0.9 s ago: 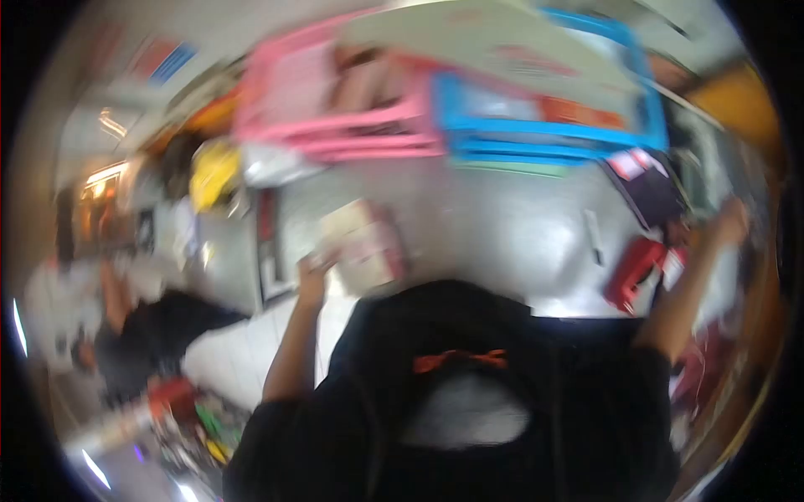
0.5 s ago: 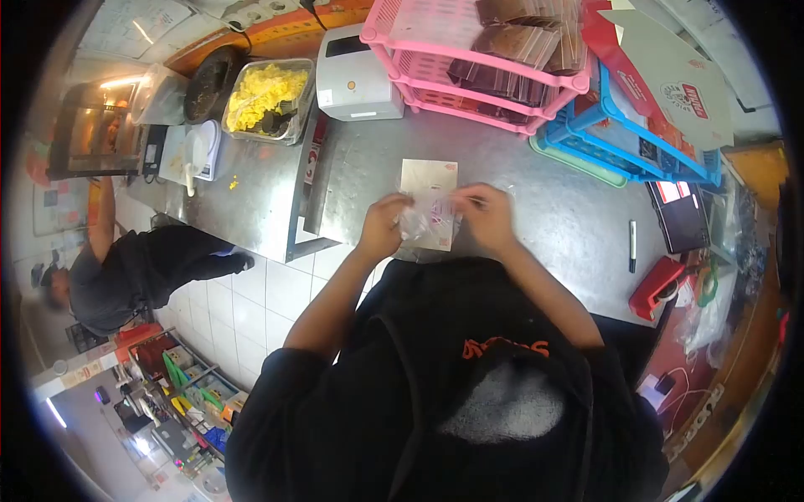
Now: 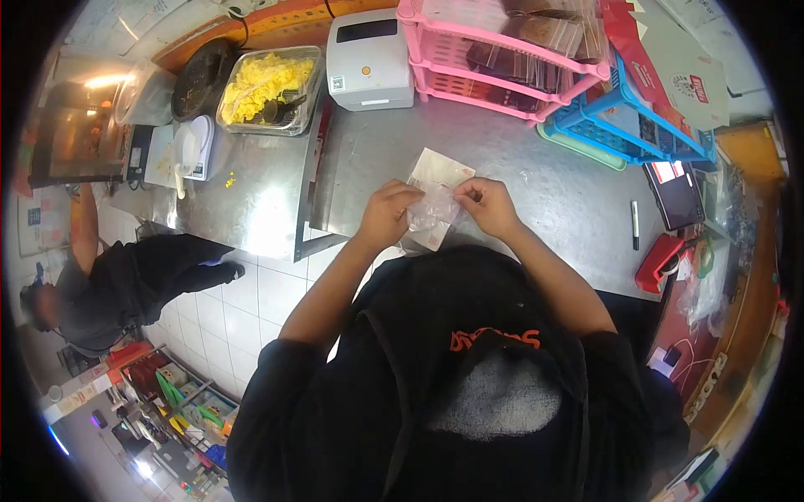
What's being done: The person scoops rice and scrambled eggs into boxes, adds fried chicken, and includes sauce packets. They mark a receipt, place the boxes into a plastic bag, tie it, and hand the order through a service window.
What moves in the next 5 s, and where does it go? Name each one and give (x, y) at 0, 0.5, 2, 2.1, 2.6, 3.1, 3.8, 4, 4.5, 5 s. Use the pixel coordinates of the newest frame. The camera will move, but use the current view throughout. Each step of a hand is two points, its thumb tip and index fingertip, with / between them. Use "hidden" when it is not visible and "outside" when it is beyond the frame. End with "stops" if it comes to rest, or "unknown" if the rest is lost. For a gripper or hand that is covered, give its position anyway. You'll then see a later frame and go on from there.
clear plastic bag with red-and-white food boxes: (435, 201) (433, 201) (338, 122) (349, 125) (357, 202) (284, 178) (594, 224) (646, 241) (679, 256) (625, 253)
left hand: (409, 209)/(424, 196) (413, 206)/(424, 197) (289, 243)/(273, 228) (295, 236)/(284, 223) (322, 169)/(328, 157) (109, 115)/(136, 110) unknown
right hand: (456, 198)/(455, 194) (438, 206)/(434, 200) (315, 242)/(299, 226) (320, 237)/(304, 208) (378, 164)/(369, 158) (483, 78)/(437, 37) (665, 186)/(554, 136) (652, 221)/(609, 186) (663, 250)/(645, 217) (644, 193)/(661, 192)

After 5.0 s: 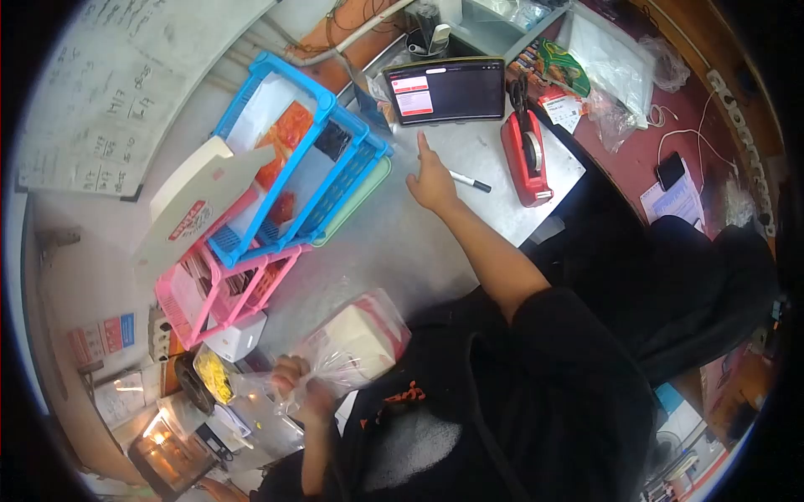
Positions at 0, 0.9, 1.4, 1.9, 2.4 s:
clear plastic bag with red-and-white food boxes: (354, 344) (339, 407) (487, 493) (619, 500) hidden
left hand: (279, 381)/(298, 386) (298, 415)/(310, 415) (491, 494)/(494, 488) (635, 501)/outside unknown
right hand: (405, 173)/(423, 136) (415, 308)/(415, 286) (497, 495)/(504, 495) (622, 496)/(622, 496) unknown

